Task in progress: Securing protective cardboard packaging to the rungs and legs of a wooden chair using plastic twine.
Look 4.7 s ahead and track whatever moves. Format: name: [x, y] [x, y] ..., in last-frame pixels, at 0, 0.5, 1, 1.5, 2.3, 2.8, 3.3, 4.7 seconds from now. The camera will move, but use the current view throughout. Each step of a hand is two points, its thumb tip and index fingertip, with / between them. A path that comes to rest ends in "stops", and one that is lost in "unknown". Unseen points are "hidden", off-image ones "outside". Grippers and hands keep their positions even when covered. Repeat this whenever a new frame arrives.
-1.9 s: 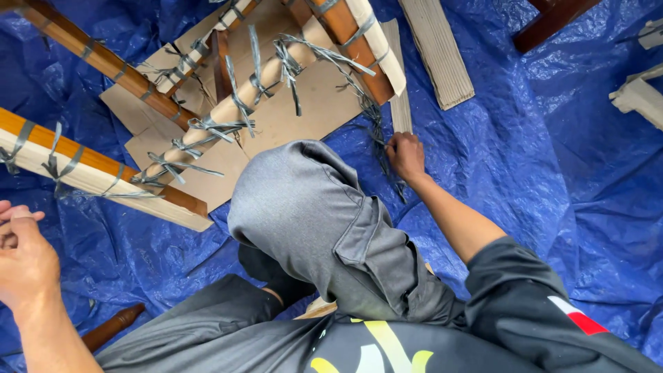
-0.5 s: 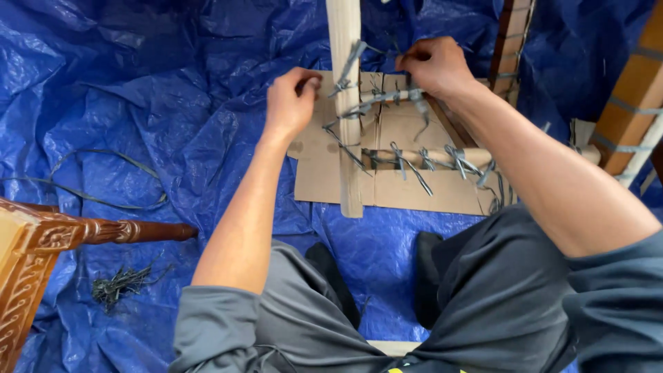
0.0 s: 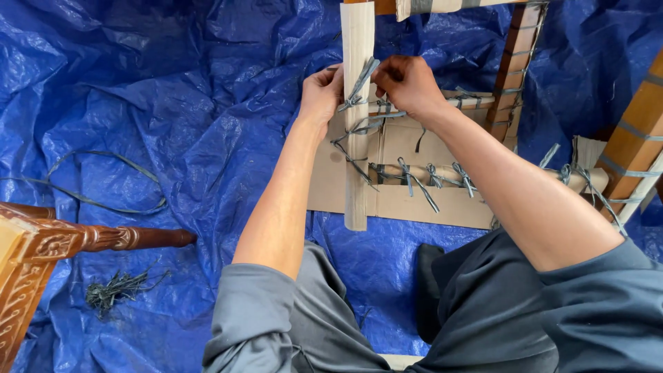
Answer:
grey plastic twine strand: [377, 70] [390, 49] [379, 63] [340, 54] [339, 54] [347, 53] [339, 57] [350, 58]
left hand: [344, 65]/[354, 70] [249, 96]/[246, 98] [325, 47]/[343, 54] [348, 54]/[361, 54] [337, 51]/[354, 54] [321, 42]/[336, 42] [318, 49]/[322, 48] [336, 62]/[338, 61]
right hand: [377, 77]/[375, 79] [398, 53]/[392, 57] [383, 73]/[375, 64] [380, 70]/[373, 66] [378, 65]/[367, 63] [401, 51]/[397, 59] [387, 49]/[389, 56] [354, 58]/[348, 59]

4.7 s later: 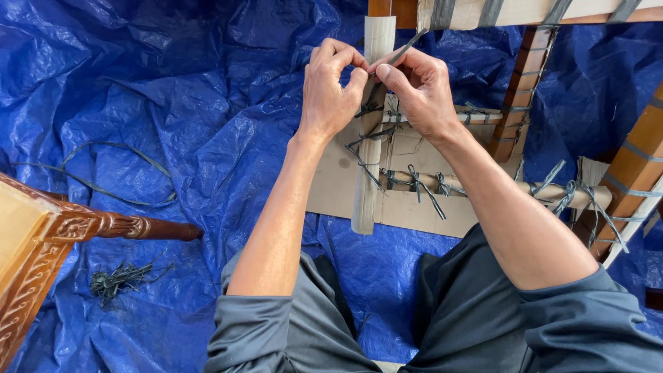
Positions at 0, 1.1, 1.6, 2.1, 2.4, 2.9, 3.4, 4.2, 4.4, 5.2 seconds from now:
grey plastic twine strand: [375, 68] [376, 62] [387, 60] [371, 57] [369, 61] [363, 66] [367, 60] [377, 59] stops
left hand: [360, 71]/[362, 70] [337, 51]/[342, 58] [382, 66]/[381, 52] [373, 60]/[364, 56] [352, 57]/[351, 60] [386, 56]/[379, 47] [356, 56]/[357, 50] [369, 62]/[362, 57] [367, 62]/[363, 58] [351, 44]/[348, 40]
right hand: [380, 68]/[374, 69] [409, 63]/[417, 65] [395, 55]/[407, 57] [376, 64]/[382, 60] [381, 59]/[385, 60] [372, 67]/[376, 62] [378, 56]/[378, 62] [378, 59]/[381, 48] [377, 59]/[383, 54] [388, 67]/[401, 67]

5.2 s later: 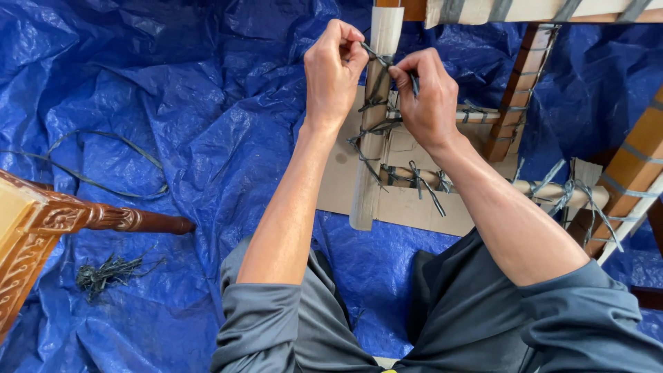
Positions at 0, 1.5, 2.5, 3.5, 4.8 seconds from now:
grey plastic twine strand: [383, 61] hidden hidden [422, 81] [422, 81]
grey plastic twine strand: hidden hidden hidden outside [378, 246]
bunch of grey plastic twine: hidden [486, 268] [471, 273] outside [389, 310]
left hand: [357, 41]/[355, 38] [279, 129]/[272, 116] [295, 141]/[289, 125] [422, 144]/[421, 140] [331, 197]/[329, 188]
right hand: [393, 66]/[406, 67] [486, 296]/[487, 297] [494, 242]/[498, 240] outside [394, 254]/[395, 256]

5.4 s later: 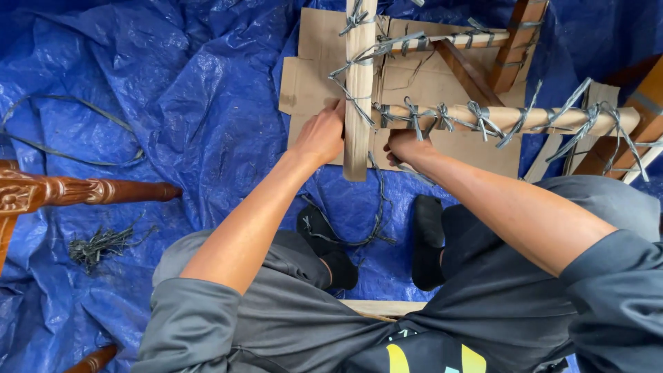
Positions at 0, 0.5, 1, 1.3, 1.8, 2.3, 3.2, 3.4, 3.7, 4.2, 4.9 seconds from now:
grey plastic twine strand: [402, 166] [374, 129] [356, 125] [354, 119] [353, 146] [356, 143] [352, 140] [350, 137] [351, 137] [350, 131] [344, 141]
left hand: [339, 132]/[346, 103] [336, 118]/[344, 111] [310, 107]/[313, 109] [293, 100]/[296, 102] [341, 167]/[340, 160] [351, 146]/[348, 142] [346, 127]/[346, 146] [337, 123]/[346, 135] [348, 130]/[345, 130] [347, 136]/[344, 128] [340, 146]/[345, 129]
right hand: [390, 133]/[384, 147] [377, 133]/[370, 141] [387, 139]/[391, 140] [396, 145]/[407, 145] [356, 150]/[356, 139] [349, 145]/[345, 135] [362, 150]/[356, 142] [365, 148]/[360, 139] [366, 141]/[360, 131] [360, 134]/[359, 126] [353, 135]/[349, 135]

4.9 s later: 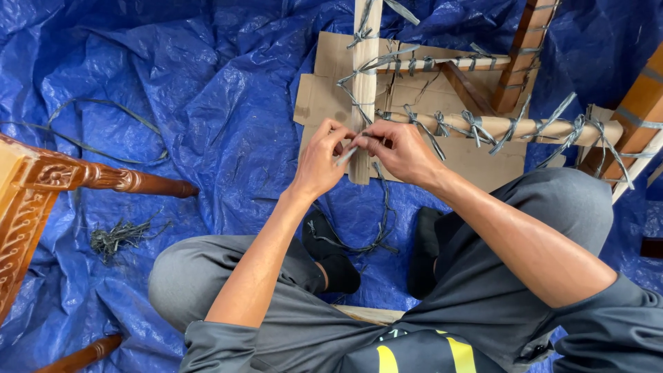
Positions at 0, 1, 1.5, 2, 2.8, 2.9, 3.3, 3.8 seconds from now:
grey plastic twine strand: [353, 146] [357, 132] [354, 132] [353, 137] [356, 134] [355, 132] [356, 134] [363, 134]
left hand: [349, 151]/[354, 136] [355, 137]/[358, 139] [352, 130]/[353, 127] [355, 148]/[359, 137] [356, 130]/[360, 142] [349, 129]/[353, 138] [325, 117]/[329, 125] [361, 139]/[361, 133]
right hand: [362, 141]/[358, 141] [368, 145]/[370, 136] [364, 133]/[365, 128] [361, 132]/[360, 143] [365, 146]/[363, 139] [368, 141]/[370, 136] [383, 144]/[393, 143] [364, 133]/[371, 131]

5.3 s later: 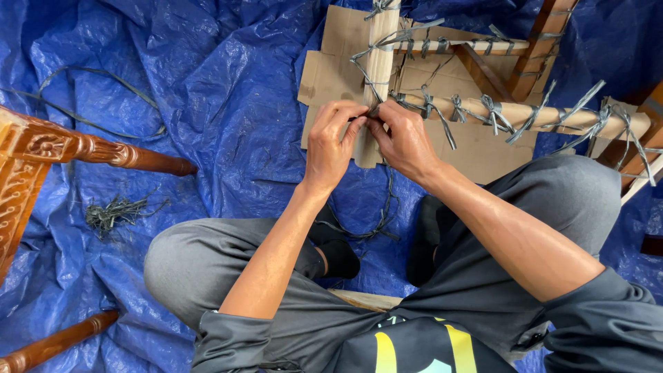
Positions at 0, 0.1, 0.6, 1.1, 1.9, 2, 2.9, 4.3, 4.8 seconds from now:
grey plastic twine strand: [371, 113] [372, 112] [370, 114] [365, 119] [368, 118] [367, 118] [372, 120] [384, 110] [384, 110]
bunch of grey plastic twine: [381, 226] [381, 226] [381, 226] [381, 226] [381, 226] [381, 226] [381, 226] [395, 195] [340, 184]
left hand: [363, 118]/[363, 107] [360, 117]/[362, 108] [363, 123]/[361, 115] [359, 120]/[358, 114] [361, 123]/[360, 122] [361, 123]/[359, 123] [361, 130]/[353, 121] [394, 201]/[394, 202] [334, 146]/[337, 146]
right hand: [368, 121]/[369, 117] [370, 119]/[368, 113] [372, 113]/[378, 108] [368, 127]/[371, 118] [371, 121]/[373, 120] [371, 121]/[372, 121] [387, 110]/[397, 111] [387, 134]/[402, 135] [417, 132]/[392, 162]

